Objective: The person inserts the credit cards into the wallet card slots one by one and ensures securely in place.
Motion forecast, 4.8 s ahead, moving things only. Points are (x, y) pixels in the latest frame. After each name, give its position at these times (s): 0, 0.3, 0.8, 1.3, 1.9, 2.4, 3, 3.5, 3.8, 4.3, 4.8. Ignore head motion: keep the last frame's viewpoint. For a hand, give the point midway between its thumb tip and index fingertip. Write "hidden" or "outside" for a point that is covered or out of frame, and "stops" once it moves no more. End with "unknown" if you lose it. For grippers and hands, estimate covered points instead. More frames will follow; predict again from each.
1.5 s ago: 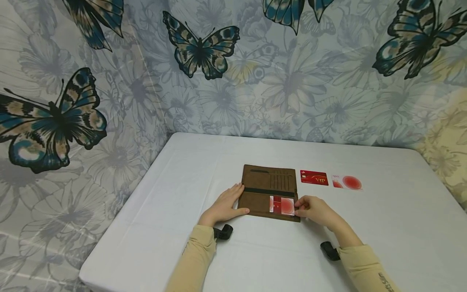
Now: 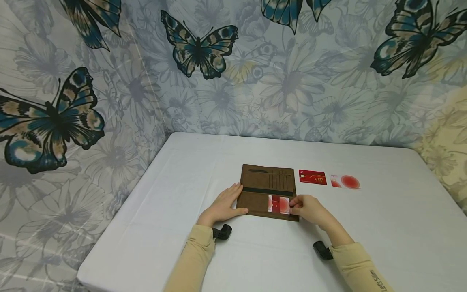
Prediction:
right hand: (297, 209) (296, 209) (293, 211) (292, 212) (291, 213) (291, 213) (290, 214) (292, 214) (298, 215) (316, 202) (327, 191)

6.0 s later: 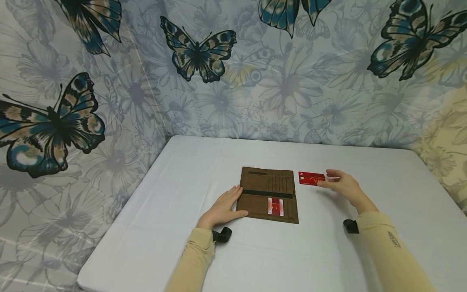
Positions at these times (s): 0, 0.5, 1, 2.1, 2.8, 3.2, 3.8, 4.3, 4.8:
red VIP card: (312, 178) (312, 178) (313, 179) (312, 180) (312, 179) (313, 179) (313, 180) (316, 182) (310, 188)

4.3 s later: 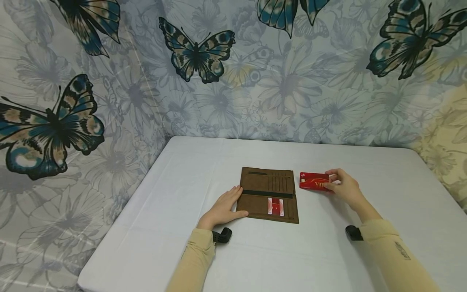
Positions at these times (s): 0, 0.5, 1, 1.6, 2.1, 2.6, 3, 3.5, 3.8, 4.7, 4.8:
red VIP card: (316, 182) (310, 188) (303, 198) (301, 198) (300, 199) (300, 204) (299, 209) (299, 210) (298, 209) stops
right hand: (333, 179) (329, 185) (320, 195) (318, 196) (318, 197) (317, 201) (316, 204) (316, 206) (314, 205) (310, 206) (309, 205)

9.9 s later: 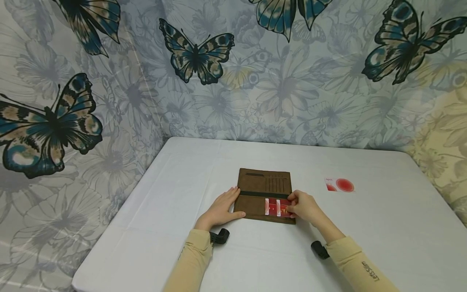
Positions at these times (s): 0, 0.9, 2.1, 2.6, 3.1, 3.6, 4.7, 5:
right hand: (295, 205) (297, 211) (296, 214) (295, 216) (294, 217) stops

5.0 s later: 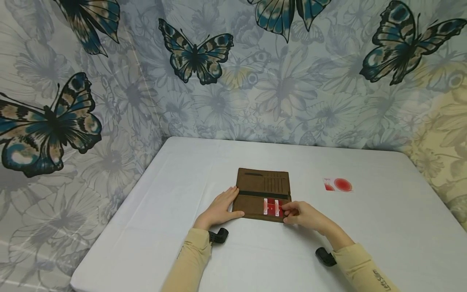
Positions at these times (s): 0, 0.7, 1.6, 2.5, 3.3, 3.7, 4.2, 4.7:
right hand: (289, 217) (292, 215) (335, 181) (359, 177) (355, 183) (353, 184) stops

